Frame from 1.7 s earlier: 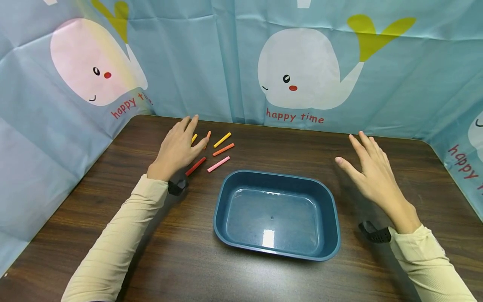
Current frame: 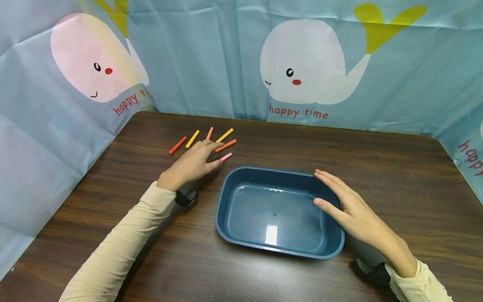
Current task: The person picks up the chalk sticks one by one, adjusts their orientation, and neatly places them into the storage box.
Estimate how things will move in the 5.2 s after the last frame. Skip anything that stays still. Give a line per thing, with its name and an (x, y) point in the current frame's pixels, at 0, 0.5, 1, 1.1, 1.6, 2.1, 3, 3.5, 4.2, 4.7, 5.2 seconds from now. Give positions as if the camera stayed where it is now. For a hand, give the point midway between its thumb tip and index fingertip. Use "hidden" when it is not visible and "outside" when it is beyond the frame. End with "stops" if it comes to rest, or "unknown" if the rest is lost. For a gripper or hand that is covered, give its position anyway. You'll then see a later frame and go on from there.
pink chalk stick: (225, 158) (223, 159) (224, 162) (224, 161) (226, 164) (228, 164) (238, 164) (253, 176) (260, 187) (262, 191) (261, 194)
left hand: (217, 154) (218, 163) (215, 165) (214, 165) (216, 168) (220, 168) (230, 170) (244, 180) (253, 189) (254, 192) (254, 195)

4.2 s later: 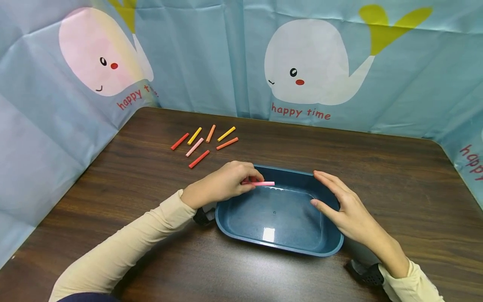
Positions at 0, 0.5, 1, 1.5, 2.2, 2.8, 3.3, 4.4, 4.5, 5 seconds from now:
left hand: (254, 186) (255, 190) (255, 192) (252, 188) (256, 184) (244, 176) (222, 162) (195, 146) (193, 146) (191, 144)

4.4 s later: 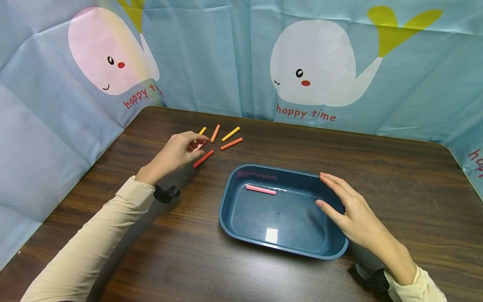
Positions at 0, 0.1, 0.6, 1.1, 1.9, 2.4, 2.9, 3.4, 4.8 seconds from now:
pink chalk stick: (199, 146) (199, 146) (199, 146) (204, 141) (204, 143) (207, 142) (214, 142) (224, 144) (256, 178)
left hand: (199, 146) (198, 145) (196, 143) (197, 144) (196, 146) (198, 145) (206, 145) (216, 146) (250, 181)

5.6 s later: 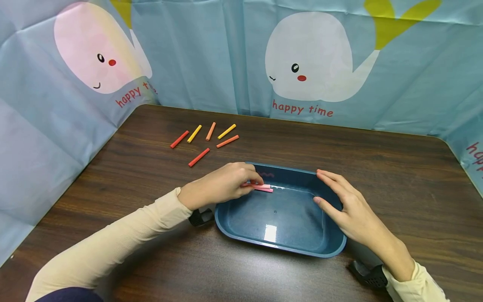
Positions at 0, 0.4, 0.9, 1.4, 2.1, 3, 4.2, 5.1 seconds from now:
left hand: (253, 190) (257, 191) (258, 192) (257, 192) (257, 193) (250, 180) (211, 153) (196, 154)

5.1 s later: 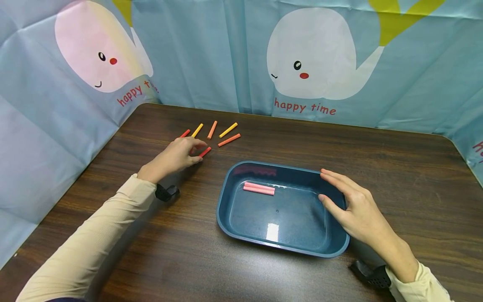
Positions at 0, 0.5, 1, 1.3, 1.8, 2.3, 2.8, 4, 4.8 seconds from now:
red chalk stick: (204, 153) (204, 153) (205, 152) (206, 151) (212, 152) (226, 158) (240, 170) (262, 190) (263, 194)
left hand: (198, 153) (197, 155) (197, 155) (199, 155) (206, 154) (220, 160) (236, 173) (257, 192) (256, 194)

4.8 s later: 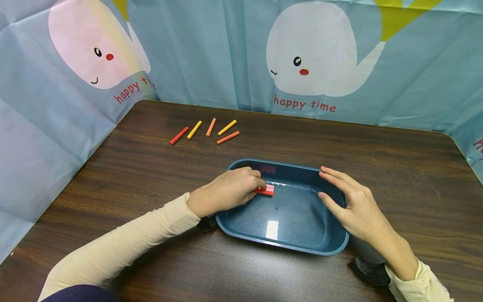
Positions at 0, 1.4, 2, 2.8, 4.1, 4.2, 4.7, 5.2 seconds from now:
left hand: (255, 192) (251, 182) (232, 164) (211, 152) (183, 133) (182, 133) (177, 134) (175, 134)

